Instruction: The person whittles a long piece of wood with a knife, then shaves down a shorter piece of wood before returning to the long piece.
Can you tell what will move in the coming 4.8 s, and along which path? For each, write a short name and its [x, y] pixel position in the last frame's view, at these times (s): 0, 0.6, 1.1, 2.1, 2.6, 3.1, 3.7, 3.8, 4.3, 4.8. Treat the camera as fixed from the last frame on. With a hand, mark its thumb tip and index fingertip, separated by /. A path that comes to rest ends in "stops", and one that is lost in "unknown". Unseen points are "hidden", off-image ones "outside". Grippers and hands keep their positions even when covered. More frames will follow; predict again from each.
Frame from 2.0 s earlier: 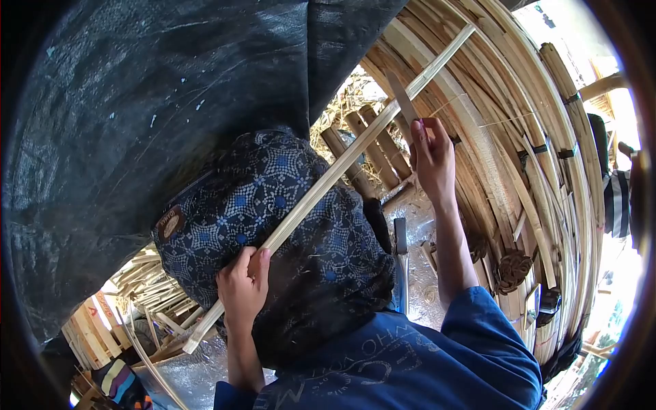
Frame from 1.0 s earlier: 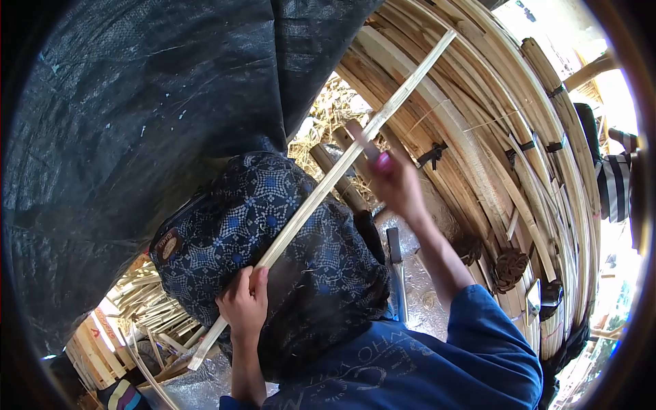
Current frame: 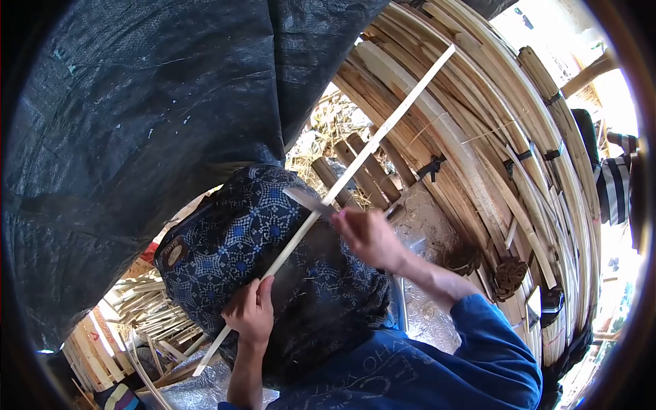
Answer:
long pale bamboo strip: [327, 201] [325, 201] [320, 204] [294, 212] [294, 208] [309, 191] [321, 174] [324, 172] [324, 174] [318, 181]
knife with pink handle: [322, 209] [331, 201] [341, 188] [401, 126] [338, 194] [355, 172] [340, 176] [369, 149] [362, 154] [307, 206]
left hand: [268, 275]/[258, 281] [267, 277]/[257, 281] [264, 274]/[257, 279] [226, 284]/[211, 289] [228, 280]/[214, 293] [226, 284]/[211, 294] [227, 277]/[214, 286] stops
right hand: [360, 185]/[355, 198] [360, 191]/[359, 196] [346, 192]/[348, 203] [408, 137]/[397, 157] [352, 192]/[353, 205] [359, 198]/[369, 192] [376, 150]/[367, 171] [376, 149]/[367, 168] [372, 156]/[367, 180] [342, 189]/[343, 207]

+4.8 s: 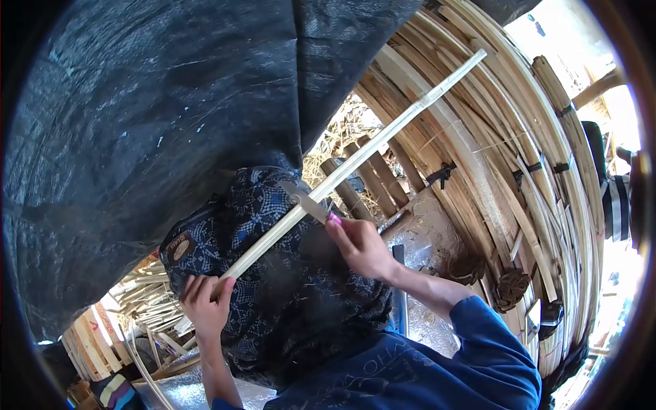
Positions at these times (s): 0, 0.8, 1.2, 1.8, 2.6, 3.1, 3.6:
long pale bamboo strip: [328, 184] [258, 254] [263, 244] [296, 214] [316, 185] [310, 187] [307, 191]
knife with pink handle: [317, 210] [393, 134] [380, 149] [432, 169] [354, 148] [321, 174] [404, 134]
left hand: [232, 277]/[219, 285] [205, 318]/[190, 313] [208, 311]/[197, 316] [208, 303]/[198, 300] [222, 276]/[209, 274] stops
right hand: [353, 195]/[352, 212] [403, 143]/[397, 161] [380, 168]/[372, 188] [437, 180]/[423, 185] [370, 162]/[361, 141] [339, 193]/[333, 169] [408, 156]/[404, 142]

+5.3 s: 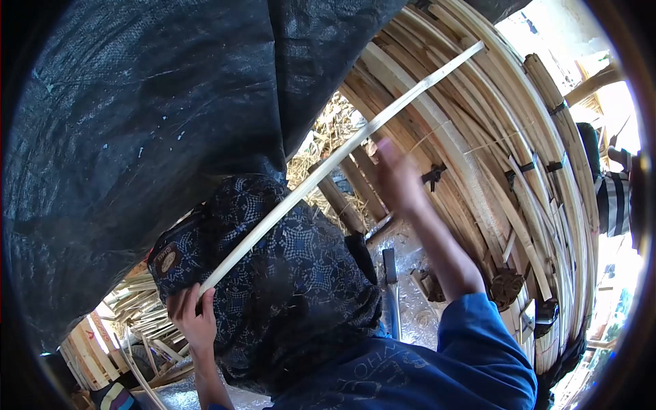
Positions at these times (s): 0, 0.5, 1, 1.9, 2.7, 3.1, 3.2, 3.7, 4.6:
long pale bamboo strip: [318, 175] [318, 175] [312, 180] [265, 218] [242, 247] [244, 246] [247, 244] [248, 243] [255, 245]
knife with pink handle: [379, 141] [344, 148] [334, 180] [351, 167] [250, 263] [244, 272] [242, 272] [244, 266] [293, 193]
left hand: [208, 289]/[196, 285] [209, 291]/[197, 286] [211, 290]/[199, 286] [211, 298]/[191, 283] [201, 326]/[187, 323] [213, 311]/[203, 313] [213, 309]/[205, 311] [205, 326]/[196, 322] [198, 318]/[187, 318]
right hand: [373, 153]/[359, 170] [362, 148]/[356, 173] [352, 177]/[349, 191] [363, 178]/[363, 204] [264, 276]/[270, 293] [255, 287]/[267, 300] [254, 288]/[266, 301] [257, 282]/[267, 295] [298, 220]/[302, 222]

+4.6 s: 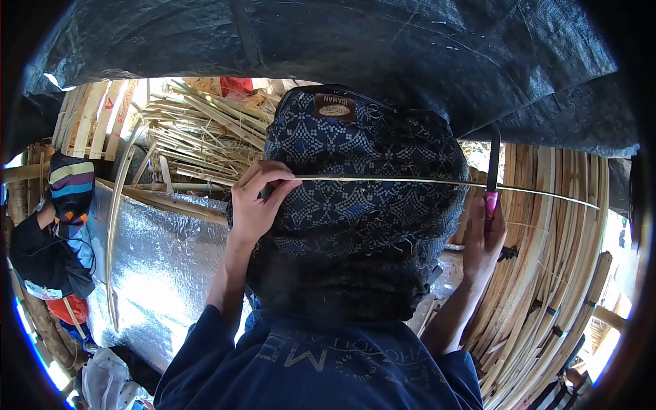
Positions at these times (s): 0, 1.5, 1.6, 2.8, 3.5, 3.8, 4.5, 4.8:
long pale bamboo strip: [441, 181] [481, 175] [485, 175] [576, 265] hidden hidden [458, 225] [444, 227]
knife with pink handle: [492, 179] [505, 215] [506, 215] [584, 282] hidden [603, 327] [485, 251] [448, 228]
left hand: [296, 182]/[289, 172] [292, 168]/[301, 158] [292, 167]/[301, 157] [443, 254]/[455, 237] [407, 256]/[428, 228] [396, 262]/[418, 233] [390, 236]/[401, 197] [359, 236]/[353, 225]
right hand: [478, 199]/[471, 201] [505, 232]/[498, 223] [505, 231]/[498, 223] [578, 272]/[570, 260] unknown

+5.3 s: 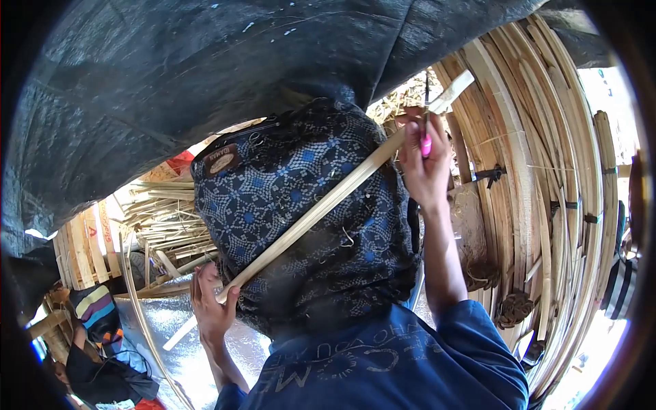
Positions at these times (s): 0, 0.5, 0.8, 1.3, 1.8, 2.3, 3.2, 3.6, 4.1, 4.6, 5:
long pale bamboo strip: [323, 207] [346, 208] [339, 218] [312, 202] [222, 206] [180, 213] [257, 209] [310, 206] [326, 203] [324, 221] [328, 216]
knife with pink handle: [425, 123] [408, 181] [391, 177] [411, 164] [306, 291] [269, 100] [442, 95] [443, 155] [394, 152] [423, 137] [396, 153]
left hand: [236, 281]/[218, 267] [348, 219]/[344, 195] [325, 242]/[315, 218] [321, 208]/[310, 189] [231, 201]/[219, 184] [177, 238]/[165, 222] [253, 232]/[243, 217] [312, 216]/[306, 200] [330, 209]/[319, 194] [329, 223]/[319, 226] [332, 219]/[322, 221]
right hand: [410, 126]/[402, 125] [408, 192]/[412, 197] [398, 197]/[404, 204] [411, 184]/[413, 192] [320, 282]/[327, 277] [261, 129]/[267, 147] [425, 111]/[403, 114] [431, 145]/[413, 150] [404, 167]/[409, 177] [424, 155]/[423, 168] [408, 165]/[412, 175]

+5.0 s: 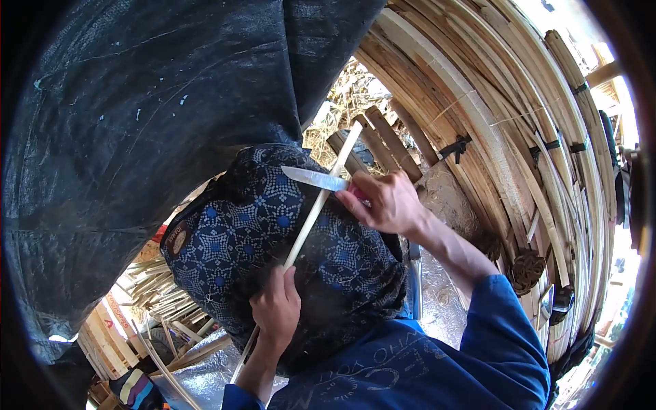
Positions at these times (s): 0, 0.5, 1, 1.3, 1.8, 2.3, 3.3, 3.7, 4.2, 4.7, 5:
long pale bamboo strip: [288, 264] [289, 261] [291, 257] [290, 256] [294, 241] [310, 213] [314, 209] [312, 212] [316, 211] stops
knife with pink handle: [330, 182] [346, 166] [334, 158] [374, 135] [334, 176] [317, 194] [330, 191] [317, 194] [326, 197] [377, 125] [326, 196]
left hand: [292, 267]/[285, 271] [291, 266]/[286, 271] [292, 262]/[287, 274] [289, 266]/[285, 277] [297, 242]/[291, 240] [313, 242]/[301, 211] stops
right hand: [343, 192]/[356, 196] [354, 175]/[372, 191] [345, 160]/[368, 174] [382, 141]/[391, 168] [345, 184]/[364, 197] [326, 204]/[347, 210] [340, 190]/[358, 206] [321, 194]/[347, 202] [333, 204]/[358, 215] [373, 123]/[378, 150] [335, 196]/[356, 208]

